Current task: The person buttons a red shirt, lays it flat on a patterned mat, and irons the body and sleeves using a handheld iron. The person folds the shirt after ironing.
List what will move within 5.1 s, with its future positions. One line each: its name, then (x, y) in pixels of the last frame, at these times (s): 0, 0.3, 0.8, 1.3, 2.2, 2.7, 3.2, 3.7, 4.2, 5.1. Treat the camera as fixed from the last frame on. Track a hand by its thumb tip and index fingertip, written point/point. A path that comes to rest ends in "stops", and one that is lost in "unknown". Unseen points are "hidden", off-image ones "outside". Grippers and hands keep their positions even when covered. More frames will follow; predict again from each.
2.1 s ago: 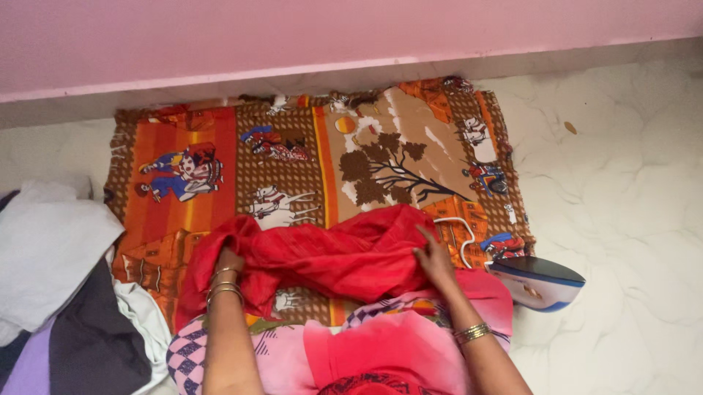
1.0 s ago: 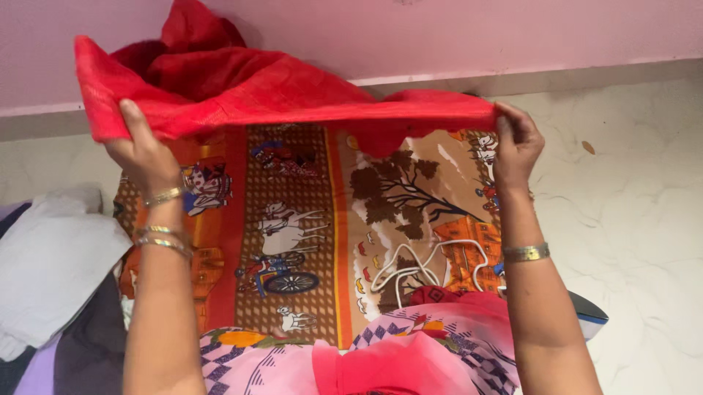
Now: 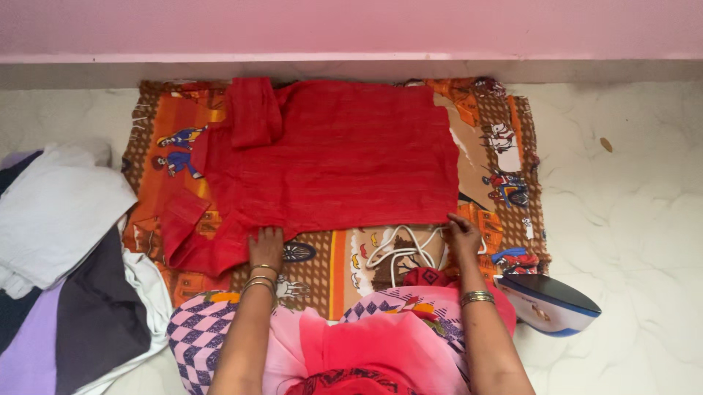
red striped shirt: (321, 162) (320, 161) (317, 170) (307, 170) (322, 169) (319, 168) (316, 170) (315, 174) (315, 171) (309, 174)
left hand: (275, 242)/(276, 227) (272, 239)/(274, 234) (273, 264)/(273, 257) (385, 221)/(371, 197) (359, 267)/(343, 219) (354, 282)/(341, 229) (349, 279)/(339, 231) stops
right hand: (450, 221)/(448, 213) (453, 222)/(449, 216) (452, 227)/(450, 222) (387, 222)/(381, 205) (460, 218)/(468, 214) (445, 146)/(457, 141) (408, 141)/(409, 134) (424, 141)/(424, 119) (442, 135)/(438, 122) (431, 142)/(430, 136)

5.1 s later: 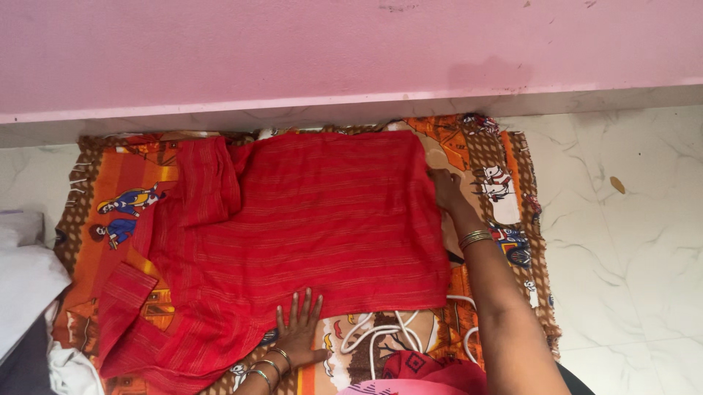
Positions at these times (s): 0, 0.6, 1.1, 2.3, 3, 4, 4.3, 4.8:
red striped shirt: (286, 230) (288, 229) (289, 230) (290, 239) (293, 249) (292, 267) stops
left hand: (330, 359)/(318, 296) (330, 358)/(318, 296) (331, 354)/(318, 293) (290, 347)/(291, 312) (253, 342)/(257, 335) (269, 361)/(265, 333) (281, 325)/(267, 292) (295, 230)/(282, 207)
right hand: (426, 183)/(425, 174) (449, 181)/(450, 194) (447, 199)/(460, 186) (398, 334)/(402, 312) (401, 329)/(400, 304) (399, 335)/(401, 319) (396, 340)/(397, 313) (396, 331)/(400, 306)

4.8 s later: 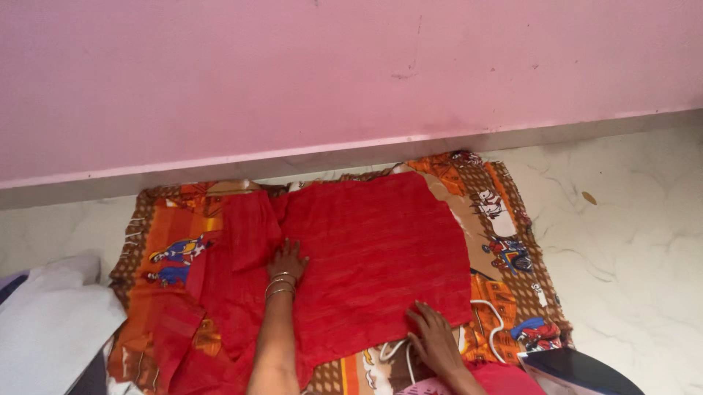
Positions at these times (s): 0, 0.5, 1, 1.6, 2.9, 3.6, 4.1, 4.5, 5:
blue and white corded iron: (582, 375) (582, 375) (582, 375) (556, 336) (639, 285) outside (443, 286) (367, 287) (357, 281)
left hand: (308, 257)/(296, 237) (320, 272)/(308, 248) (325, 358)/(316, 323) (335, 368)/(314, 332) (427, 328)/(424, 327) outside (355, 342)/(346, 314) (347, 362)/(335, 334) (344, 362)/(333, 337)
right hand: (410, 335)/(411, 311) (416, 340)/(418, 321) (504, 368)/(525, 350) (562, 345)/(579, 349) (651, 292)/(670, 284) outside (454, 289)/(461, 260) (359, 287)/(362, 268) (347, 278)/(353, 259)

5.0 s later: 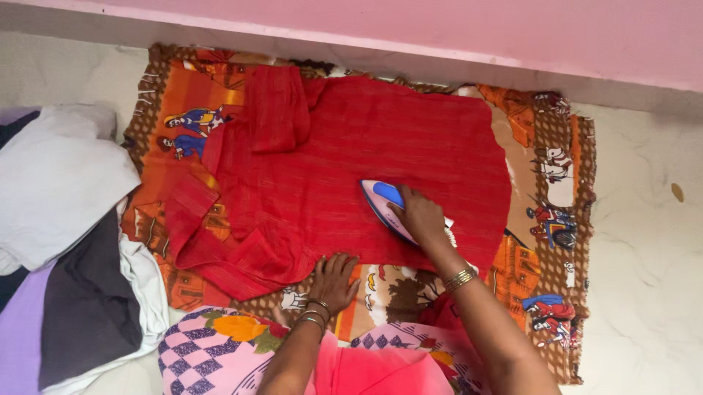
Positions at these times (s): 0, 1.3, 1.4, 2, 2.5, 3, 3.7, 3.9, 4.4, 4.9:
blue and white corded iron: (398, 211) (417, 203) (418, 200) (433, 202) (453, 212) (465, 216) (467, 219) (461, 219) (432, 223) (425, 223)
left hand: (358, 281)/(353, 255) (358, 280)/(354, 258) (358, 279)/(354, 257) (357, 279)/(353, 256) (357, 279)/(353, 256) (356, 279)/(352, 255) (355, 279)/(352, 255) (356, 279)/(353, 255) (356, 281)/(352, 258) (293, 277)/(286, 253)
right hand: (387, 204)/(399, 187) (415, 195)/(434, 200) (415, 193)/(435, 198) (435, 188)/(434, 198) (460, 195)/(456, 206) (476, 199)/(472, 205) (475, 204)/(472, 207) (461, 219)/(462, 216) (453, 220)/(444, 211) (449, 216)/(439, 208)

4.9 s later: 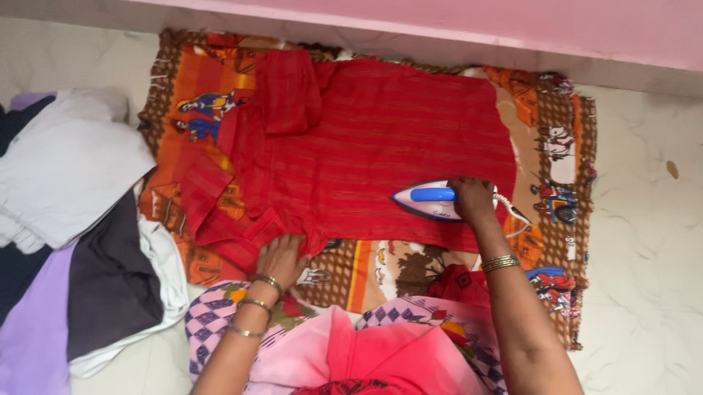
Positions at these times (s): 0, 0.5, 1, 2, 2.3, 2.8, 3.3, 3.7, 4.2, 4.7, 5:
blue and white corded iron: (437, 201) (421, 201) (394, 202) (329, 184) (303, 182) (277, 176) (275, 188) (292, 195) (298, 198) (337, 211) (354, 217)
left hand: (310, 256)/(302, 234) (307, 240)/(293, 221) (284, 238)/(283, 233) (304, 237)/(288, 223) (307, 236)/(288, 224) (308, 235)/(288, 225) (307, 235)/(287, 223) stops
right hand: (461, 194)/(450, 186) (440, 199)/(434, 190) (400, 205)/(406, 190) (331, 185)/(339, 171) (304, 183)/(309, 168) (277, 176)/(282, 163) (279, 192)/(280, 175) (297, 199)/(299, 181) (303, 203)/(304, 185) (342, 219)/(344, 205) (361, 223)/(359, 210)

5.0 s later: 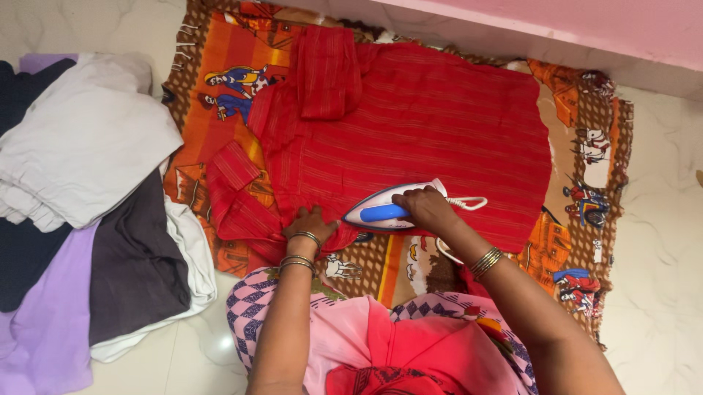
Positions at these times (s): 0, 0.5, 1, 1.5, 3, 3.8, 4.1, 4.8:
blue and white corded iron: (391, 208) (421, 213) (464, 217) (492, 216) (501, 158) (510, 136) (499, 135) (504, 126)
left hand: (338, 223)/(315, 205) (337, 225)/(315, 206) (338, 224)/(317, 205) (336, 222)/(315, 203) (429, 243)/(436, 213) (424, 247)/(424, 220) (422, 246)/(423, 219) (424, 247)/(432, 218)
right hand: (399, 216)/(397, 202) (431, 221)/(428, 208) (472, 223)/(475, 210) (498, 221)/(513, 213) (503, 149)/(502, 150) (520, 116)/(517, 127) (503, 126)/(502, 128) (511, 109)/(514, 117)

